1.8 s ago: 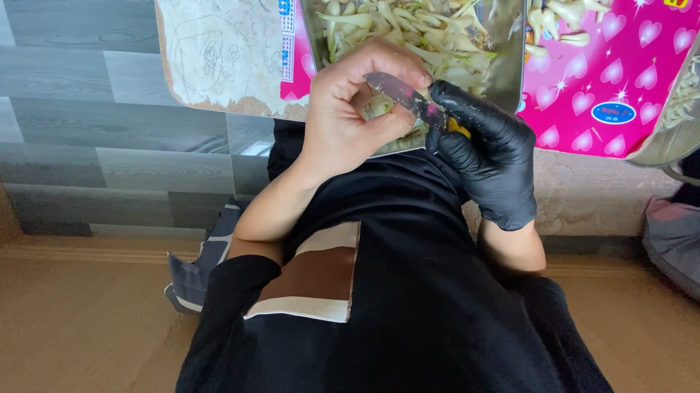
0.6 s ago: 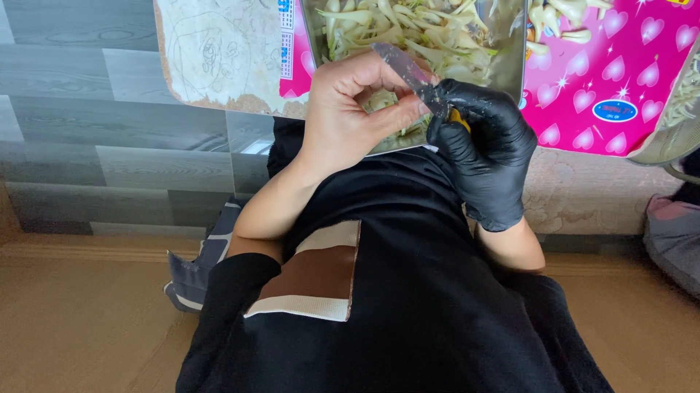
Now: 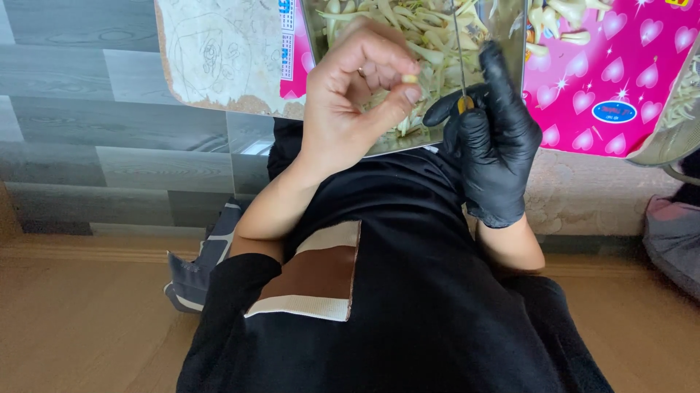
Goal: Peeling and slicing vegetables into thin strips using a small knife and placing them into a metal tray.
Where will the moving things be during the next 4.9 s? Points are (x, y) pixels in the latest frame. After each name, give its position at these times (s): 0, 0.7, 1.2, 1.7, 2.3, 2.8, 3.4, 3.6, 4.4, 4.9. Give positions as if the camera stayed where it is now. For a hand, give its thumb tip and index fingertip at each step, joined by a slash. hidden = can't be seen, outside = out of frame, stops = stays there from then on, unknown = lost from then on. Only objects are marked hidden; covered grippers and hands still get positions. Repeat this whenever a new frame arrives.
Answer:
small knife with yellow handle: (464, 92) (439, 97) (436, 104) (433, 102) (433, 101) (434, 101) (434, 103) stops
small pale vegetable bulb: (410, 80) (435, 82) (432, 91) (423, 95) (416, 96) (405, 100) stops
left hand: (419, 87)/(412, 73) (425, 102)/(416, 97) (428, 103)/(415, 86) (426, 97)/(414, 89) (425, 95)/(414, 100) (427, 95)/(398, 110) (429, 93)/(408, 107) (431, 95)/(412, 105) (423, 97)/(417, 96) (420, 98)/(419, 92)
right hand: (467, 109)/(483, 55) (448, 120)/(452, 69) (446, 128)/(449, 81) (443, 127)/(445, 78) (446, 128)/(444, 77) (445, 126)/(442, 80) (444, 124)/(439, 80) (445, 127)/(440, 80) (443, 126)/(442, 81) (441, 131)/(442, 81)

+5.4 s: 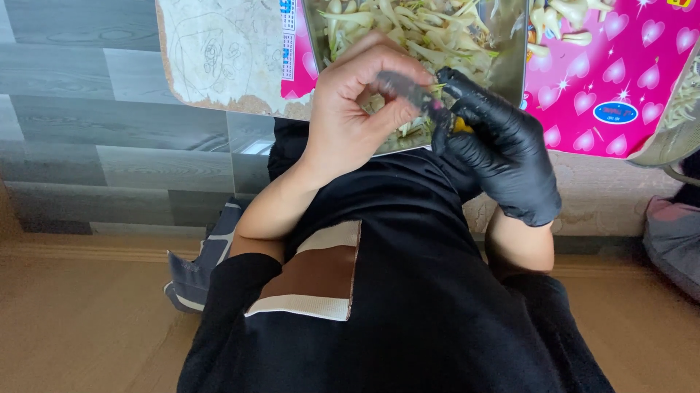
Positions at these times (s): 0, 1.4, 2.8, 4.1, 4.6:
small knife with yellow handle: (434, 108) (477, 87) (435, 99) (435, 104) (436, 91)
small pale vegetable bulb: (422, 90) (417, 73) (430, 71) (421, 90) (414, 78)
left hand: (428, 99)/(426, 85) (411, 76)/(429, 52) (409, 90)/(397, 84) (406, 90)/(395, 86) (406, 83)/(389, 69)
right hand: (446, 135)/(454, 79) (474, 97)/(505, 35) (448, 122)/(452, 62) (443, 129)/(447, 75) (453, 122)/(449, 54)

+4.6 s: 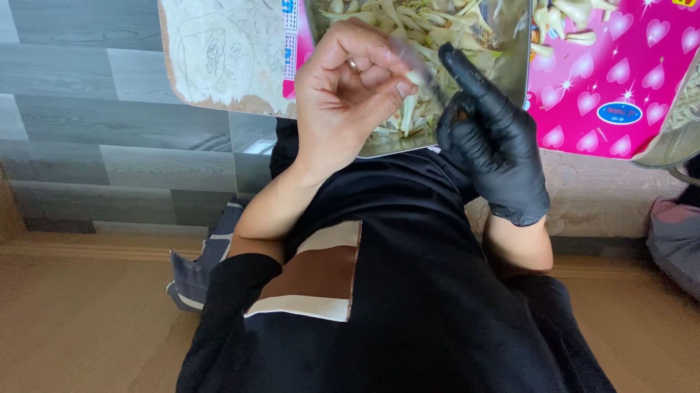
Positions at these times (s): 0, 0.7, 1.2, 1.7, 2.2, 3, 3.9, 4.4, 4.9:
small knife with yellow handle: (437, 92) (434, 98) (428, 104) (447, 95) (443, 89) (439, 106) (470, 91) (465, 65) (445, 79)
small pale vegetable bulb: (416, 79) (409, 90) (425, 86) (426, 86) (429, 89) (433, 82) (438, 80) (440, 62) (442, 50)
left hand: (408, 83)/(390, 70) (414, 92)/(393, 48) (426, 101)/(418, 76) (429, 99)/(417, 82) (434, 100)/(421, 80) (428, 104)/(422, 74) (434, 92)/(435, 64) (440, 75)/(442, 48) (436, 63)/(434, 51)
right hand: (454, 123)/(451, 54) (446, 123)/(444, 73) (442, 130)/(444, 70) (457, 124)/(452, 66) (457, 122)/(453, 70) (451, 129)/(452, 69) (475, 110)/(464, 52) (478, 102)/(471, 32) (477, 94)/(487, 25)

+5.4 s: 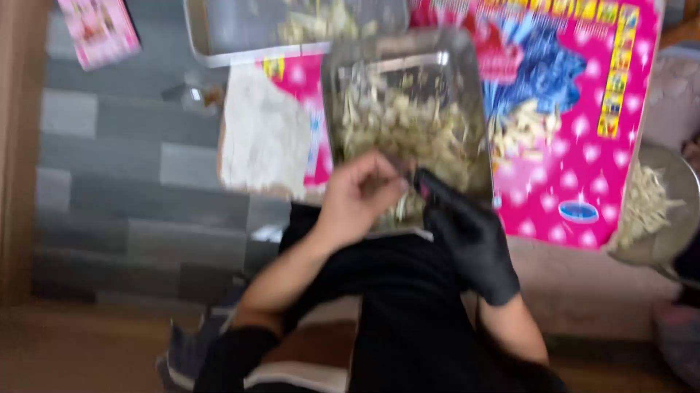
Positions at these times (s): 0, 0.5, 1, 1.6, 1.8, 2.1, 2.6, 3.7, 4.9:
small knife with yellow handle: (419, 187) (463, 186) (599, 177) (583, 206) (561, 212) (512, 203) (489, 193) (433, 199) (492, 186)
small pale vegetable bulb: hidden hidden hidden hidden hidden hidden (412, 132) (393, 196) (417, 175)
left hand: (412, 185)/(403, 185) (427, 213)/(425, 196) (413, 192)/(419, 183) (373, 115)/(399, 99) (380, 127)/(391, 116) (379, 128)/(393, 131) (399, 135)/(411, 135) (417, 190)/(404, 201) (423, 179)/(429, 167)
right hand: (418, 215)/(420, 189) (451, 209)/(456, 167) (546, 178)/(570, 155) (559, 206)/(573, 166) (535, 211)/(543, 171) (492, 211)/(488, 168) (489, 191)/(463, 154) (445, 225)/(437, 185) (473, 204)/(464, 153)

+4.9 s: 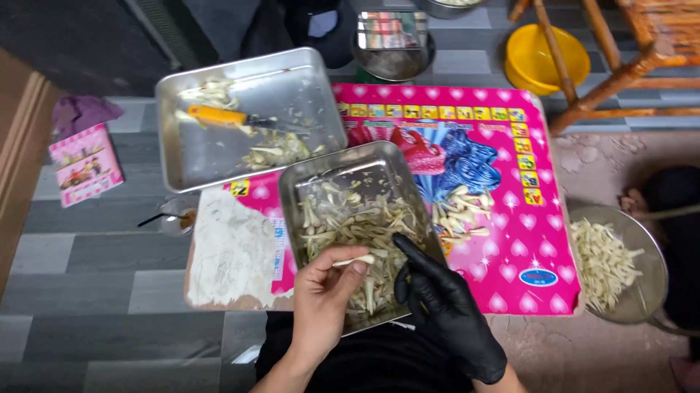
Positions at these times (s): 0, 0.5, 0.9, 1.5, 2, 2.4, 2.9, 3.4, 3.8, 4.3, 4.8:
small knife with yellow handle: (422, 260) (396, 270) (389, 265) (379, 283) (410, 228) (430, 231) (492, 207) (437, 245) (415, 251) (417, 257) (413, 274)
small pale vegetable bulb: (360, 260) (370, 264) (362, 265) (367, 283) hidden hidden hidden hidden hidden hidden hidden
small pale vegetable bulb: hidden hidden hidden hidden hidden hidden hidden (352, 230) (385, 266) (382, 269) (351, 264)
left hand: (365, 263)/(369, 252) (372, 267)/(361, 261) (361, 264)/(358, 259) (363, 277)/(349, 299) (353, 268)/(353, 255) (388, 246)/(385, 239) (341, 236)/(352, 237) (348, 241)/(352, 229) (369, 266)/(376, 257) (378, 276)/(382, 274) (355, 268)/(349, 263)
right hand: (409, 278)/(396, 236) (411, 296)/(387, 258) (406, 293)/(386, 259) (394, 304)/(379, 266) (430, 267)/(402, 242) (404, 247)/(418, 198) (472, 214)/(479, 190) (418, 253)/(418, 225) (388, 273)/(391, 252) (387, 267)/(395, 268) (408, 275)/(388, 241)

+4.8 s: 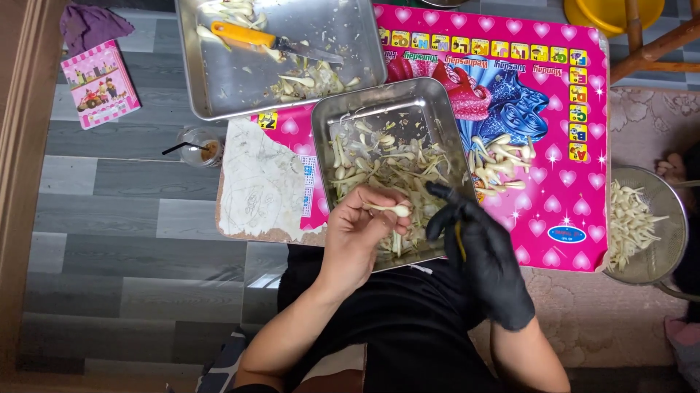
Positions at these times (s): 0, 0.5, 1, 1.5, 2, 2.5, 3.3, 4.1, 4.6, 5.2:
small knife with yellow handle: (456, 224) (421, 237) (439, 212) (420, 238) (418, 240) (419, 240) (436, 212) (475, 205) (428, 230) (425, 214)
small pale vegetable bulb: (395, 210) (394, 225) (396, 218) (395, 219) (399, 222) (402, 224) (404, 221) (423, 224) (407, 225) (416, 222)
left hand: (398, 214)/(393, 208) (403, 228)/(389, 227) (398, 221)/(394, 213) (393, 220)/(392, 211) (398, 231)/(396, 217) (407, 233)/(400, 220) (401, 219)/(403, 213) (417, 222)/(417, 209) (407, 224)/(408, 213) (409, 224)/(411, 217)
right hand: (451, 224)/(431, 190) (422, 253)/(425, 214) (440, 233)/(443, 199) (427, 257)/(430, 210) (421, 258)/(422, 228) (426, 256)/(425, 231) (446, 232)/(449, 188) (436, 215)/(446, 195) (436, 240)/(427, 201) (435, 233)/(433, 207)

